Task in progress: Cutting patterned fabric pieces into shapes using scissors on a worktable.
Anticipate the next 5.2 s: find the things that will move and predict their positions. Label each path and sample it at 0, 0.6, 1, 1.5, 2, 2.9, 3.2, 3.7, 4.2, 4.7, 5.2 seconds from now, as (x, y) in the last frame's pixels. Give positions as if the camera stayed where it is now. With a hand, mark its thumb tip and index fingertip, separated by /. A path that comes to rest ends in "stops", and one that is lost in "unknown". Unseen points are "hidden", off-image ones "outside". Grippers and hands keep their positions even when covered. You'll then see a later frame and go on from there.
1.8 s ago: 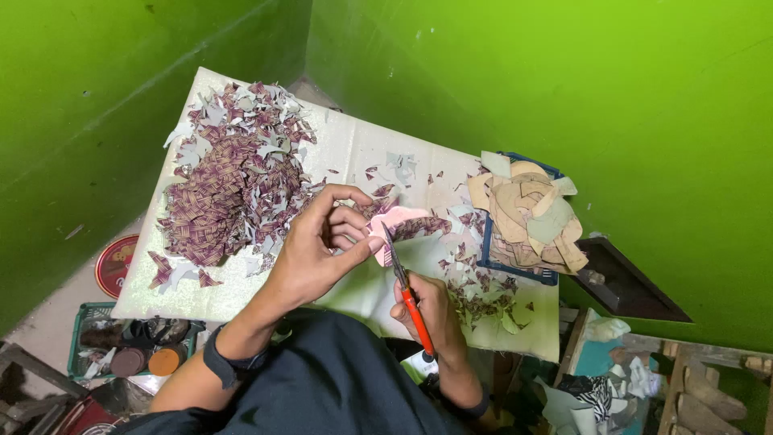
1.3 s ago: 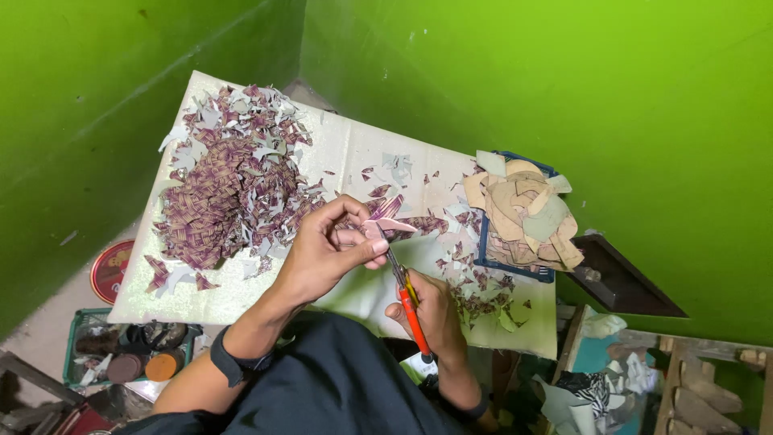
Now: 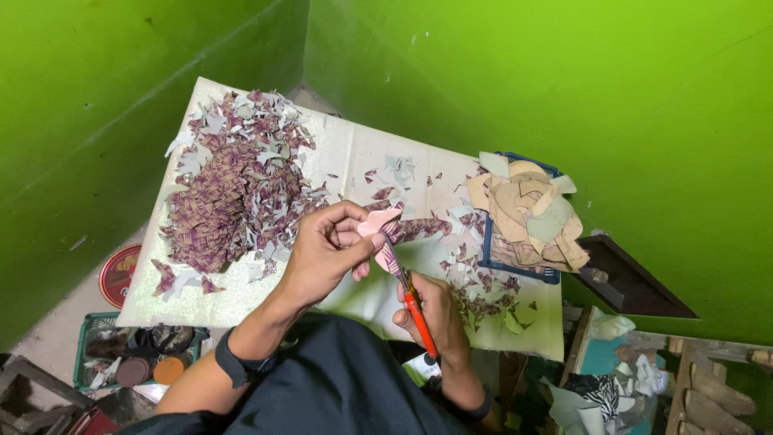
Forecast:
orange and yellow handled scissors: (407, 290) (413, 285) (413, 283) (411, 288) (407, 280) (413, 278) (422, 271) (453, 265) (446, 272) (438, 274) (449, 278)
pink cutting template: (376, 226) (387, 225) (387, 225) (384, 227) (379, 223) (235, 182) (346, 222) (393, 267) (396, 277) (398, 279) (398, 271)
large purple patterned fabric sheet: (412, 231) (412, 231) (412, 231) (412, 231) (412, 231) (412, 231) (412, 231) (412, 231) (365, 240) (455, 202) (415, 239)
small purple patterned fabric piece: (389, 244) (402, 237) (402, 235) (397, 239) (395, 232) hidden hidden hidden hidden hidden hidden
left hand: (378, 239)/(377, 230) (392, 238)/(390, 229) (393, 236)/(393, 230) (389, 240)/(383, 234) (388, 235)/(386, 230) (232, 191)/(219, 182) (342, 229)/(340, 219) (367, 256)/(372, 257) (336, 240)/(341, 230) (370, 269)/(389, 258) (371, 254)/(367, 210)
right hand: (391, 316)/(406, 297) (409, 317)/(412, 306) (409, 313)/(406, 305) (401, 318)/(409, 304) (405, 311)/(403, 305) (402, 296)/(408, 304) (403, 280)/(406, 290) (411, 275)/(426, 278) (413, 282)/(424, 282) (411, 282)/(424, 282) (416, 276)/(431, 278)

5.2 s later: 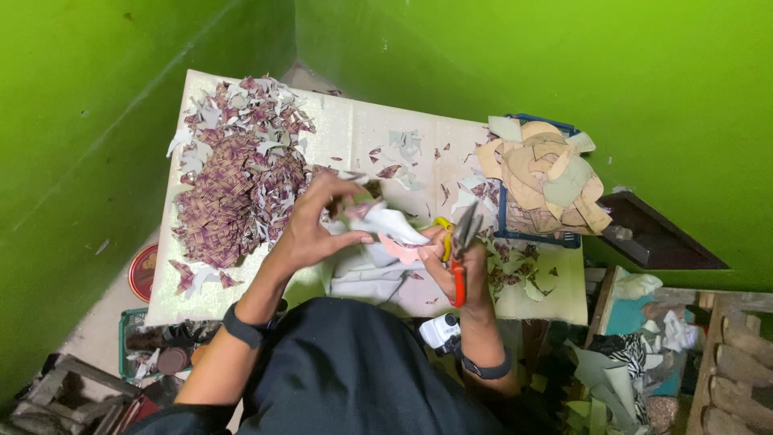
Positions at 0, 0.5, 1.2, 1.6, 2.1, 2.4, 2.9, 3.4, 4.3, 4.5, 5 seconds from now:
orange and yellow handled scissors: (457, 251) (482, 290) (493, 253) (493, 242) (435, 239) (436, 229) (435, 272) (479, 259) (455, 244) (438, 239) (416, 230)
pink cutting template: (403, 251) (415, 310) (438, 262) (429, 271) (402, 242) (396, 232) (403, 262) (429, 256) (397, 263) stops
large purple patterned fabric sheet: (370, 239) (379, 243) (382, 240) (370, 229) (361, 228) (358, 225) (366, 233) (363, 221) (379, 231) (382, 241) (376, 245)
left hand: (370, 239)/(359, 193) (375, 222)/(384, 191) (362, 198)/(366, 188) (368, 186)/(346, 193) (368, 202)/(350, 190) (315, 205)/(326, 247) (364, 213)/(369, 211) (367, 209)/(373, 197) (386, 241)/(392, 227) (382, 254)/(392, 239) (380, 260)/(391, 251)
right hand: (423, 253)/(438, 254) (440, 300)/(452, 292) (460, 258)/(475, 257) (453, 256)/(460, 257) (410, 241)/(419, 239) (411, 229)/(424, 229) (404, 268)/(408, 253) (446, 249)/(464, 259) (417, 253)/(434, 247) (408, 257)/(425, 243) (402, 250)/(426, 230)

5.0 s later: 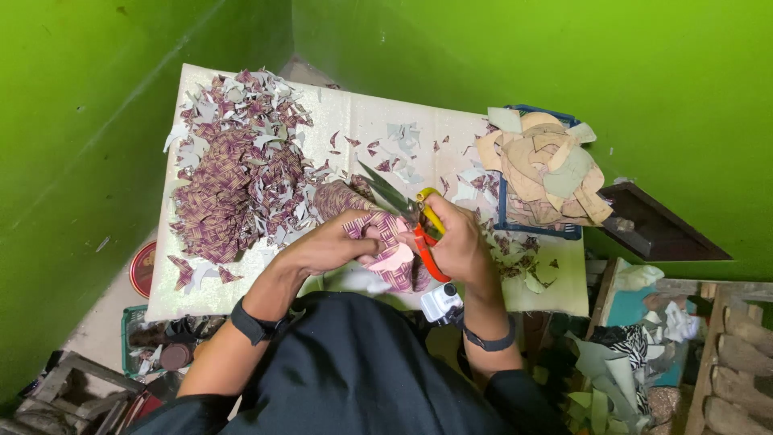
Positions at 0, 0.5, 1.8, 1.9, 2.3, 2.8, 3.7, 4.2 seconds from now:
orange and yellow handled scissors: (414, 219) (426, 214) (431, 217) (454, 202) (455, 198) (462, 213) (455, 201) (483, 204)
pink cutting template: (394, 257) (390, 247) (379, 189) (383, 187) (377, 181) (384, 190) (385, 192) (387, 182)
large purple patterned fabric sheet: (373, 231) (374, 226) (357, 197) (357, 194) (359, 189) (363, 190) (365, 187) (370, 174)
left hand: (378, 249)/(390, 240) (374, 220)/(385, 218) (372, 192)/(382, 188) (376, 194)/(380, 200) (383, 194)/(380, 182) (387, 200)/(376, 202) (383, 200)/(377, 183) (384, 192)/(374, 182)
right hand: (400, 239)/(425, 219) (404, 231)/(414, 212) (402, 236)/(412, 234) (409, 215)/(425, 217) (407, 205)/(426, 210) (424, 219)/(438, 224) (423, 213)/(426, 202) (425, 209)/(448, 209)

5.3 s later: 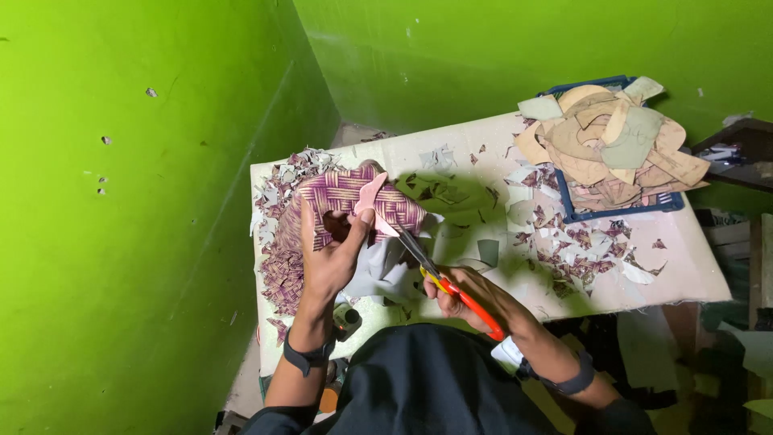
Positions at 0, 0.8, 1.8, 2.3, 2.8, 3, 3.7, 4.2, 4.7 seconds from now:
orange and yellow handled scissors: (435, 272) (429, 273) (427, 271) (427, 271) (424, 269) (422, 267) stops
pink cutting template: (367, 203) (365, 212) (372, 224) (369, 222) (375, 229) (371, 225) (375, 228) stops
large purple patterned fabric sheet: (348, 205) (345, 211) (349, 216) (346, 218) (353, 223) (348, 222) (347, 231) stops
left hand: (369, 214)/(347, 203) (366, 223)/(344, 205) (374, 234)/(354, 216) (370, 236)/(345, 223) (376, 242)/(357, 230) (373, 239)/(361, 235) (377, 235)/(367, 232) (380, 236)/(375, 234) (381, 242)/(373, 237)
right hand: (431, 309)/(446, 304) (430, 301)/(446, 303) (444, 308)/(443, 303) (435, 308)/(445, 300) (441, 308)/(435, 298) (439, 304)/(441, 301) (433, 294)/(425, 298) (439, 301)/(429, 300) (443, 299)/(430, 309)

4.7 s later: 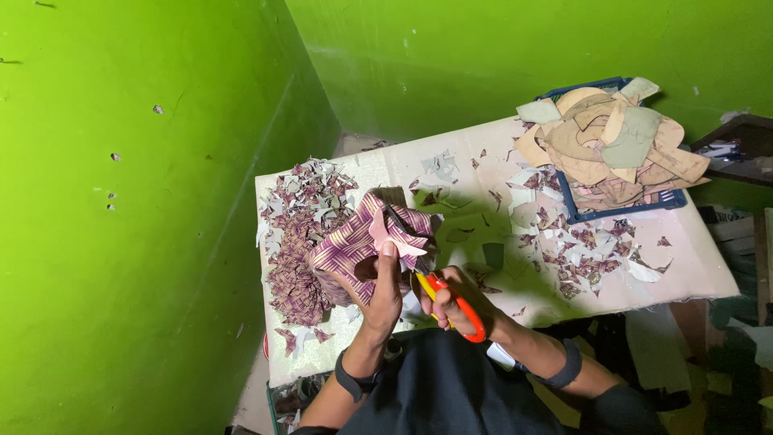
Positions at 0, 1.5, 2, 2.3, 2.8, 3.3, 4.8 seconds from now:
orange and yellow handled scissors: (424, 269) (429, 267) (432, 267) (438, 266) (446, 273) (453, 277) (467, 292)
pink cutting template: (384, 238) (390, 240) (391, 239) (396, 239) (390, 248) (390, 250) (405, 277)
large purple patterned fabric sheet: (356, 243) (361, 245) (363, 243) (370, 243) (367, 237) (368, 238) (377, 275)
left hand: (388, 249)/(380, 244) (393, 250)/(368, 236) (395, 248)/(375, 237) (397, 249)/(373, 232) (387, 259)/(392, 260) (385, 261)/(378, 268) (394, 286)/(410, 216)
right hand: (452, 304)/(439, 314) (468, 296)/(437, 308) (473, 292)/(432, 308) (478, 291)/(445, 310) (495, 304)/(447, 311) (495, 309)/(464, 316) (520, 331)/(491, 322)

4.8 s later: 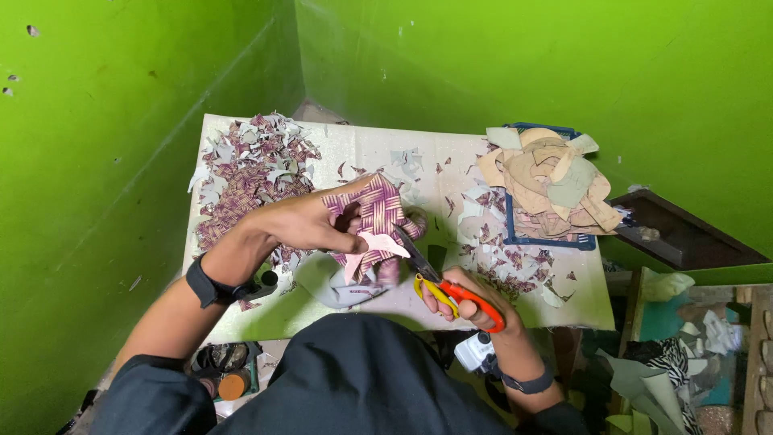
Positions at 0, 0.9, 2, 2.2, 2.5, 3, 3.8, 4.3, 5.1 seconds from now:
orange and yellow handled scissors: (429, 274) (431, 281) (435, 259) (439, 249) (458, 237) (445, 208) (469, 214) (474, 217) (467, 214)
pink cutting template: (376, 245) (382, 263) (393, 235) (384, 230) (386, 191) (379, 195) (375, 219) (388, 236) (394, 236)
large purple patterned fabric sheet: (376, 220) (390, 242) (379, 286) (375, 269) stops
small purple patterned fabric piece: hidden hidden hidden (368, 231) (374, 194) (390, 210) (392, 210) (392, 227) (399, 225)
left hand: (363, 251)/(394, 187) (374, 265)/(413, 233) (386, 233)/(404, 221) (367, 228)/(396, 216) (373, 199)/(387, 158) (376, 206)/(353, 174) (376, 223)/(361, 205) (393, 242)/(393, 225) (393, 245)/(397, 210)
right hand: (478, 314)/(440, 309) (474, 320)/(448, 309) (457, 274)/(443, 287) (453, 266)/(449, 283) (434, 257)/(447, 262) (395, 217)/(418, 216) (408, 222)/(433, 218) (420, 222)/(444, 220) (417, 221)/(438, 219)

